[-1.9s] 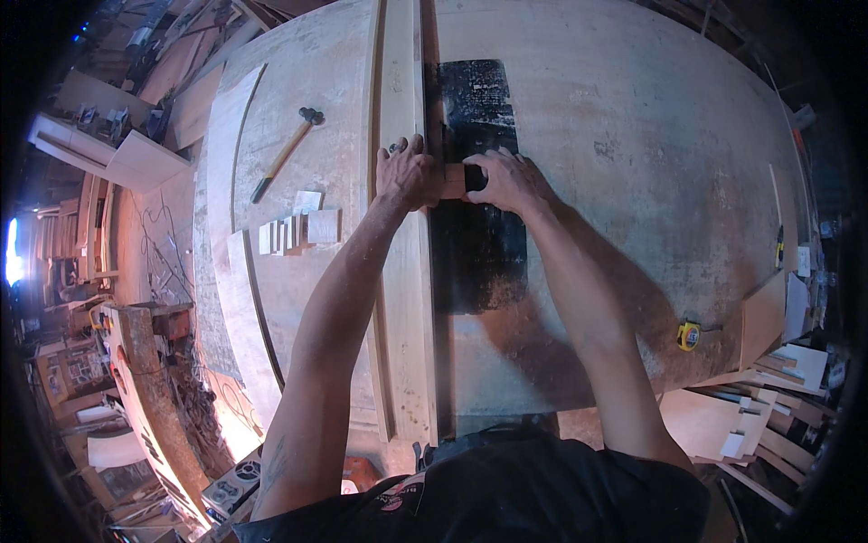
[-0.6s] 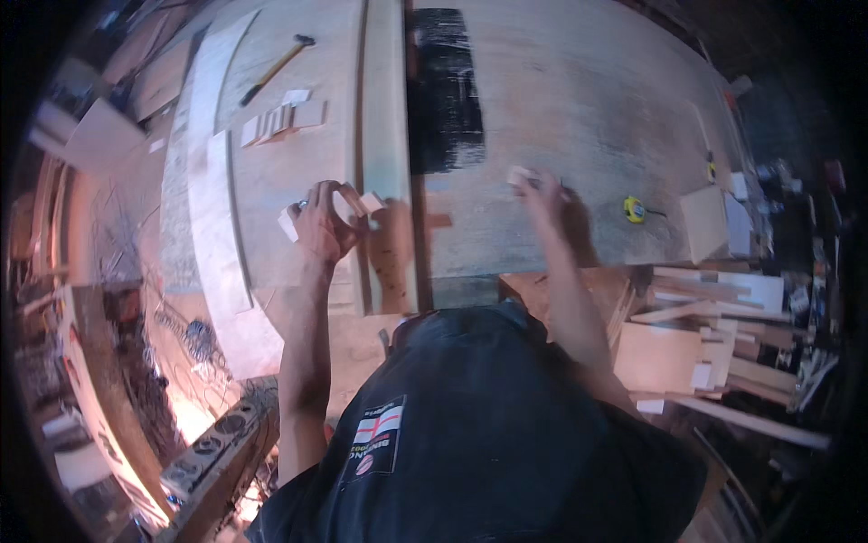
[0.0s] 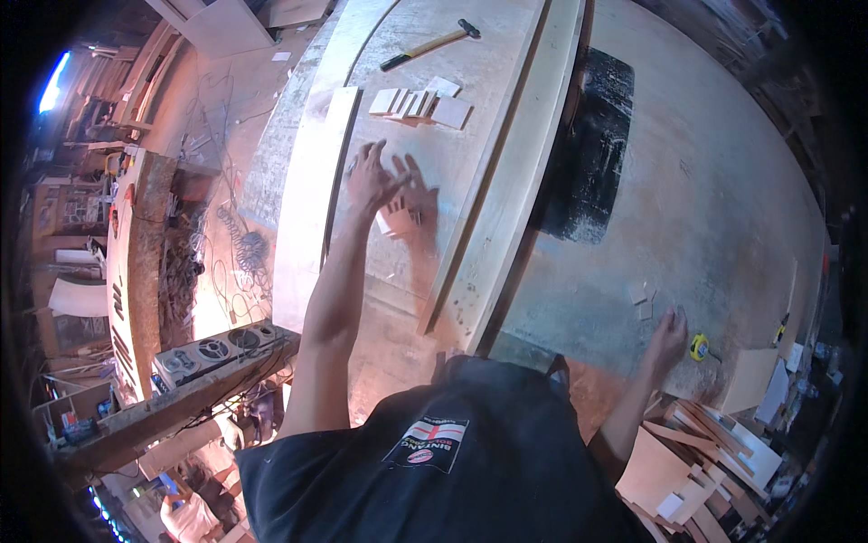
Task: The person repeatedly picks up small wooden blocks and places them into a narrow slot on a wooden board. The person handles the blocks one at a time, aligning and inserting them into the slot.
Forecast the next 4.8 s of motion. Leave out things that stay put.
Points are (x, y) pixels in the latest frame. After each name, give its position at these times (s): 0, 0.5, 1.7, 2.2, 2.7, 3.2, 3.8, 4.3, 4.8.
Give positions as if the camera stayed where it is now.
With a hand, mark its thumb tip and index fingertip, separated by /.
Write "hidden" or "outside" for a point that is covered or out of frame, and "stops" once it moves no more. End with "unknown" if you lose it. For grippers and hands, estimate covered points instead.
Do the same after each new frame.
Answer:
small square wooden block: (382, 102) (388, 104) (558, 193) (557, 206) (564, 228) (552, 228) (549, 194) stops
left hand: (409, 175)/(381, 141) (376, 114)/(385, 97) (510, 219)/(506, 201) (540, 204)/(536, 176) (545, 233)/(548, 221) (544, 232)/(530, 207) (530, 249)/(520, 245) (525, 207)/(532, 177) (528, 189)/(532, 173)
right hand: (673, 311)/(681, 310) (680, 333)/(688, 331) (559, 202)/(578, 181) (555, 231)/(563, 192) (566, 227)/(567, 222) (561, 246)/(574, 234) (552, 195)/(565, 174) (553, 213)/(561, 181) (553, 213)/(562, 182)

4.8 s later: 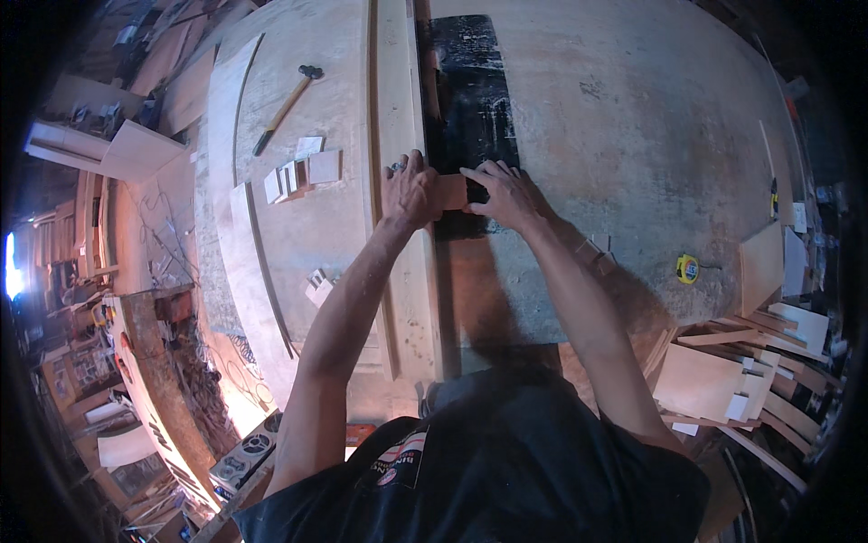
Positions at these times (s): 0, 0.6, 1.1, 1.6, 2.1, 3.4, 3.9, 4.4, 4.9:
small square wooden block: (449, 193) (447, 160) (443, 139) (445, 128) (445, 127) (448, 194) (449, 186) (445, 152) (443, 135)
left hand: (433, 198)/(431, 180) (425, 173)/(426, 146) (424, 153)/(424, 125) (421, 141)/(423, 111) (422, 137)/(425, 113) (436, 218)/(428, 169) (430, 206)/(429, 174) (425, 163)/(422, 133) (423, 135)/(424, 116)
right hand: (470, 208)/(465, 172) (470, 174)/(462, 140) (466, 155)/(462, 121) (464, 142)/(459, 109) (464, 141)/(460, 110) (472, 210)/(468, 174) (468, 202)/(467, 167) (462, 168)/(460, 134) (463, 152)/(460, 119)

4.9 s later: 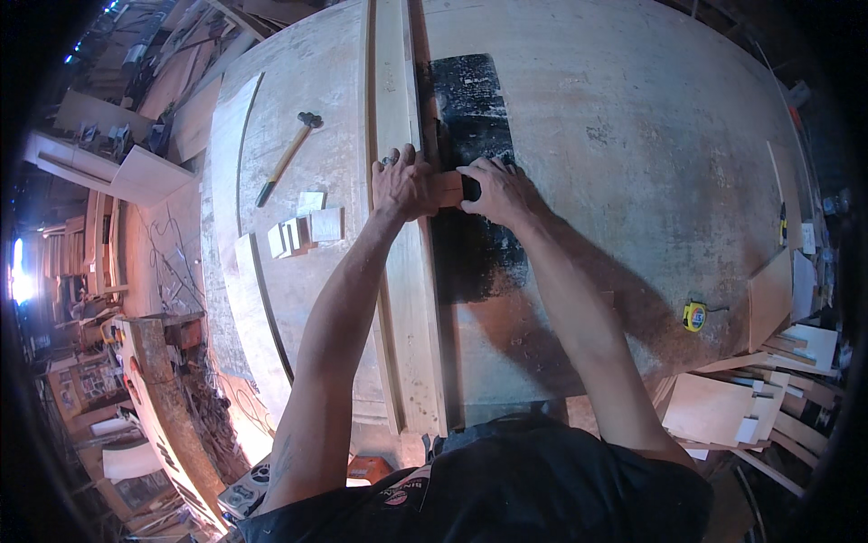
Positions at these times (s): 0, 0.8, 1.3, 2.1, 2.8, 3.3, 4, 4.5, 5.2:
small square wooden block: (446, 189) (447, 175) (455, 232) (329, 350) stops
small square wooden block: (275, 240) (275, 240) (275, 240) (275, 240) (244, 252) (460, 276) (449, 241) (452, 242) (448, 197)
left hand: (426, 189)/(426, 168) (426, 190)/(428, 160) (433, 241)/(432, 214) (336, 314)/(308, 278) (294, 253)/(265, 220) (474, 303)/(444, 238) (438, 265)/(428, 214) (433, 243)/(430, 220) (430, 214)/(429, 180)
right hand: (466, 205)/(464, 169) (466, 191)/(464, 155) (465, 248)/(468, 212) (626, 301)/(646, 287) (589, 316)/(597, 301) (477, 269)/(485, 243) (471, 253)/(466, 213) (474, 254)/(471, 217) (471, 212)/(466, 177)

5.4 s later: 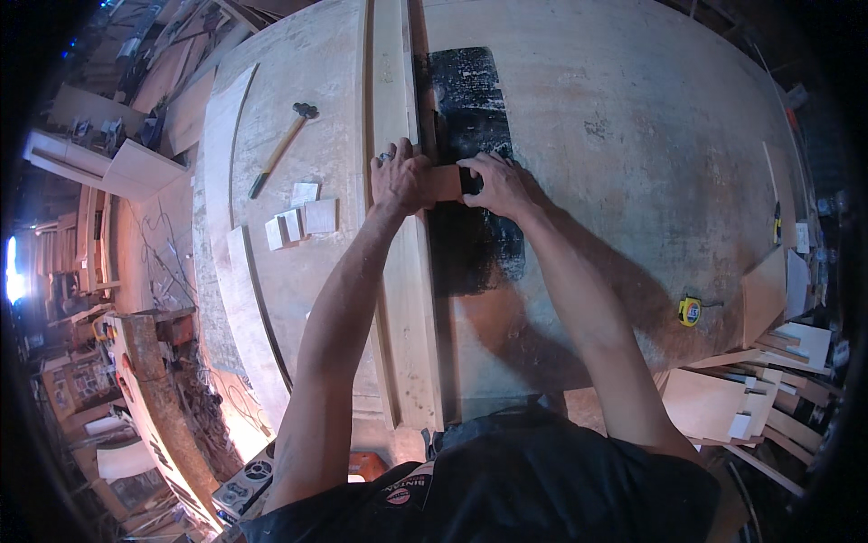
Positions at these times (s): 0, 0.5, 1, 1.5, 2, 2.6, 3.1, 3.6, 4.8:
small square wooden block: (443, 183) (445, 170) (446, 166) (460, 250) (457, 240) (450, 238) (448, 222) (445, 191) (445, 167)
left hand: (425, 198)/(425, 164) (424, 189)/(429, 153) (423, 183)/(424, 147) (445, 249)/(447, 246) (441, 252)/(413, 225) (431, 243)/(425, 217) (430, 235)/(427, 209) (427, 210)/(424, 177) (424, 187)/(425, 151)
right hand: (465, 198)/(462, 163) (465, 185)/(461, 151) (465, 181)/(463, 149) (466, 263)/(473, 210) (479, 252)/(480, 214) (468, 251)/(465, 213) (467, 235)/(464, 199) (463, 206)/(460, 172) (462, 184)/(460, 149)

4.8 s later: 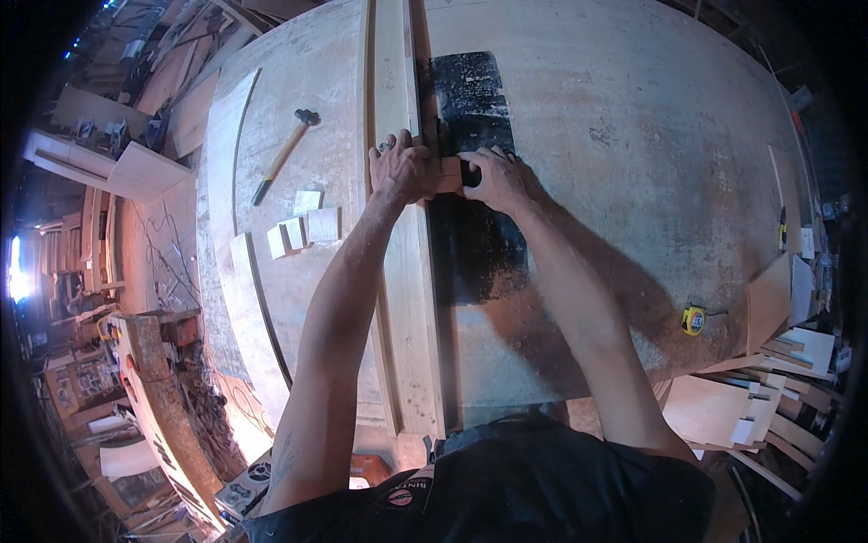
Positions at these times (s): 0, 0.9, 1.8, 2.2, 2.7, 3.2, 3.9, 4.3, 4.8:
small square wooden block: (448, 175) (422, 346) (324, 362) stops
flat square wooden block: (323, 225) (323, 225) (328, 221) (426, 312) (467, 258) (450, 255) (449, 223) (447, 197) (446, 184)
left hand: (427, 195)/(428, 157) (417, 329)/(410, 302) (333, 237)/(325, 201) (435, 326)/(438, 292) (444, 300)/(422, 272) (434, 274)/(432, 229) (430, 239)/(428, 204) (426, 214)/(426, 178) (424, 203)/(428, 164)
right hand: (465, 191)/(464, 156) (532, 278)/(542, 263) (581, 300)/(595, 282) (450, 337)/(461, 271) (480, 272)/(480, 234) (479, 269)/(474, 229) (472, 237)/(467, 199) (469, 211)/(465, 175) (467, 199)/(466, 161)

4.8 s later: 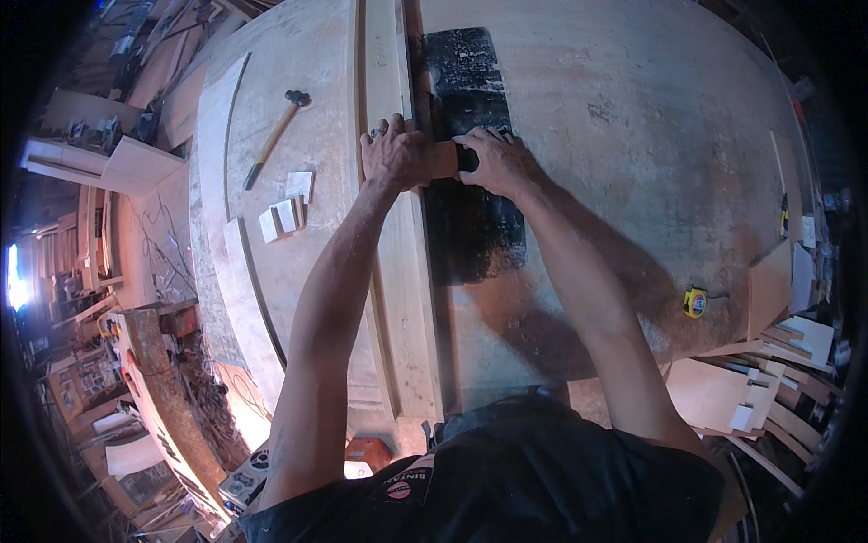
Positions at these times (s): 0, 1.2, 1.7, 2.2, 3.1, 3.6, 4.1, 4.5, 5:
flat square wooden block: (441, 160) (456, 254) (458, 256) (442, 222) (452, 284) (449, 267) (442, 281) stops
left hand: (418, 181)/(422, 142) (441, 271)/(445, 241) (440, 275)/(446, 262) (429, 234)/(422, 187) (439, 245)/(445, 229) (402, 213)/(410, 217) (418, 222)/(431, 229) (435, 221)/(447, 223) (444, 229)/(451, 224)
right hand: (463, 176)/(461, 138) (468, 272)/(472, 206) (481, 260)/(486, 214) (470, 228)/(464, 188) (477, 289)/(477, 232) (474, 274)/(470, 227) (469, 286)/(464, 235) (465, 295)/(461, 238) (467, 292)/(472, 238)

